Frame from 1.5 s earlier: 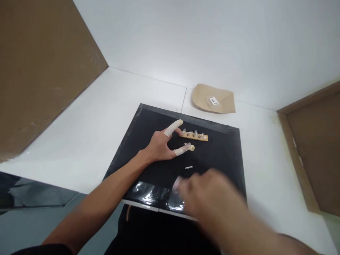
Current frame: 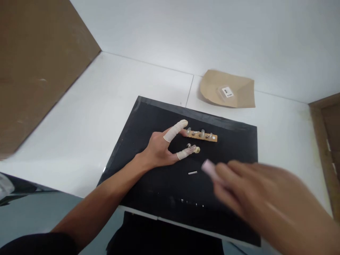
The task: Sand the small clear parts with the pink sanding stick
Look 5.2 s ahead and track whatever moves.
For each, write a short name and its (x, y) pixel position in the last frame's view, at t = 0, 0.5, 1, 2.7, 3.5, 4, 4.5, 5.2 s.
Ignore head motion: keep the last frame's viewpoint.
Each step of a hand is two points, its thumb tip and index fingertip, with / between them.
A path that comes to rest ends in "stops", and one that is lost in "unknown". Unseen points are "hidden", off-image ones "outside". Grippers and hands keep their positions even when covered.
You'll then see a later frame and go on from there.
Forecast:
pink sanding stick: (214, 173) (215, 171) (217, 170) (224, 181) (220, 217) (216, 223) outside outside
small clear part with metal stud: (192, 148) (191, 147) (191, 147) (204, 167) (215, 163) (214, 166) (207, 163) (198, 165)
left hand: (191, 148)/(189, 119) (192, 151)/(189, 119) (195, 152)/(192, 124) (196, 159)/(171, 132) (205, 159)/(193, 136) (205, 159)/(195, 134) (200, 160)/(188, 137) (196, 162)/(187, 146)
right hand: (211, 199)/(212, 203) (205, 204)/(197, 203) (210, 179)/(209, 184) (235, 232)/(221, 203) (219, 242)/(213, 210) (242, 242)/(223, 222) (226, 232)/(229, 234) (217, 242)/(228, 242)

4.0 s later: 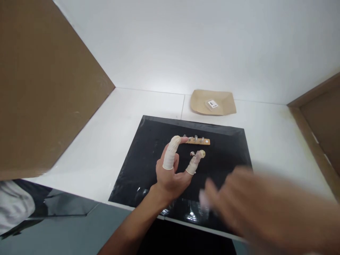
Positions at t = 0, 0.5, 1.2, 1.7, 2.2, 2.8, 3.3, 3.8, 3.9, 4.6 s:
pink sanding stick: (205, 199) (205, 240) (205, 251) (216, 157) (207, 246) (202, 243) (211, 158) (202, 236) (201, 244) (206, 186)
small clear part with metal stud: (197, 154) (194, 154) (191, 160) (190, 159) (190, 161) (188, 160) (191, 160) (189, 162) (189, 162) (191, 160)
left hand: (194, 153)/(178, 131) (192, 155)/(176, 135) (191, 159)/(179, 144) (191, 160)/(179, 143) (189, 160)/(178, 144) (189, 161)/(177, 145) (190, 162)/(178, 147) (191, 162)/(180, 146) stops
right hand: (222, 207)/(212, 199) (217, 210)/(220, 212) (215, 227)/(224, 226) (213, 185)/(209, 177) (220, 227)/(225, 217) (209, 214)/(219, 210) (212, 192)/(205, 184) unknown

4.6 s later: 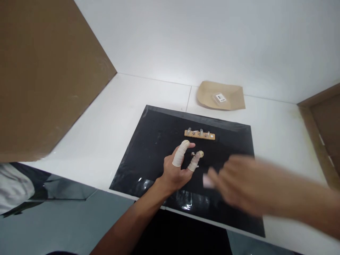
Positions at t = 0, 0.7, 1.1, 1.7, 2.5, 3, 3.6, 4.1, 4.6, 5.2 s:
pink sanding stick: (209, 181) (211, 163) (218, 158) (223, 162) (225, 187) (227, 186) (212, 220) (284, 233) outside outside
small clear part with metal stud: (197, 155) (196, 156) (199, 157) (199, 160) (201, 159) (205, 163) (211, 171) (210, 184) (217, 188) (232, 187)
left hand: (196, 157)/(188, 140) (195, 157)/(189, 138) (200, 160)/(197, 138) (201, 164)/(198, 144) (200, 161)/(200, 142) (205, 164)/(201, 140) (208, 165)/(201, 135) (199, 175)/(180, 139) (205, 177)/(194, 148) (220, 177)/(223, 150)
right hand: (216, 196)/(214, 190) (214, 186)/(214, 181) (216, 182)/(212, 176) (220, 176)/(212, 167) (225, 186)/(215, 178) (225, 186)/(216, 178) (222, 213)/(217, 206) outside/(234, 238) outside outside/(228, 248)

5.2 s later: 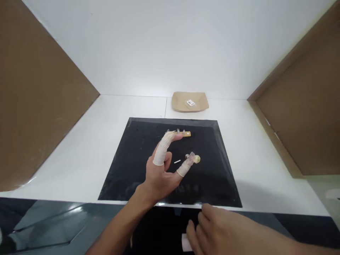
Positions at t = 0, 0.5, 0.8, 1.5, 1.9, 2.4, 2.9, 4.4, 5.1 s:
pink sanding stick: (188, 242) (201, 178) (208, 169) (202, 219) (215, 183) (207, 227) (229, 176) (208, 182) (205, 149)
small clear part with metal stud: (191, 157) (195, 154) (198, 155) (202, 159) (207, 155) (205, 159) (200, 160) (193, 151) (186, 146)
left hand: (188, 156)/(175, 128) (192, 154)/(181, 127) (194, 155)/(188, 128) (198, 157)/(190, 132) (202, 156)/(195, 131) (202, 157)/(197, 135) (198, 159)/(196, 149) (192, 151)/(194, 150) (187, 146)/(187, 141)
right hand: (204, 213)/(201, 209) (204, 200)/(199, 191) (211, 190)/(209, 185) (220, 198)/(219, 197) (221, 198)/(216, 191) (223, 207)/(221, 205) (224, 192)/(219, 185) (209, 181)/(216, 187) (204, 149)/(205, 148)

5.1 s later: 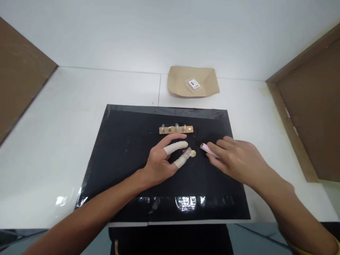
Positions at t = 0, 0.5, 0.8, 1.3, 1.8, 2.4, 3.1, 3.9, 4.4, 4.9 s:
pink sanding stick: (210, 151) (208, 146) (206, 145) (206, 144) (206, 144) (209, 145) (213, 147) stops
small clear part with metal stud: (188, 152) (182, 146) (178, 144) (181, 147) (182, 147) (181, 148) (183, 147) (180, 144) (183, 146) (183, 149)
left hand: (188, 151)/(189, 146) (181, 146)/(182, 139) (178, 143)/(177, 135) (180, 147)/(179, 137) (180, 147)/(181, 138) (180, 147)/(181, 138) (180, 145)/(181, 137) (179, 144)/(179, 132) (183, 145)/(183, 136) (182, 147)/(185, 141)
right hand: (210, 152)/(209, 149) (203, 148)/(200, 140) (194, 143)/(192, 140) (194, 146)/(191, 144) (197, 143)/(194, 146) (203, 140)/(199, 144) (295, 244)/(287, 254) (277, 249)/(274, 249) (284, 254)/outside (296, 207)/(235, 197)

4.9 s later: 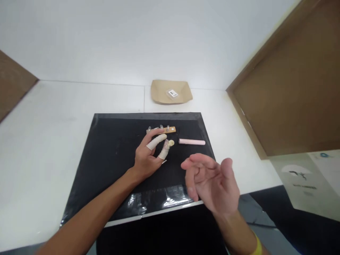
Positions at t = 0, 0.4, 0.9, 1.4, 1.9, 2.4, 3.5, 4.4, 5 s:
pink sanding stick: (192, 142) (192, 142) (192, 142) (188, 142) (199, 135) (201, 152) (169, 203) (180, 214) (196, 167)
left hand: (166, 143)/(167, 137) (167, 145)/(168, 137) (168, 145)/(168, 138) (169, 146)/(168, 138) (171, 147)/(168, 140) (172, 148)/(171, 143) (171, 147)/(170, 141) stops
right hand: (228, 158)/(195, 157) (201, 153)/(176, 155) (188, 148)/(190, 132) (190, 143)/(188, 140) (193, 162)/(184, 158) (203, 154)/(200, 149) (181, 182)/(186, 183) (196, 191)/(192, 192) (189, 175)/(187, 169)

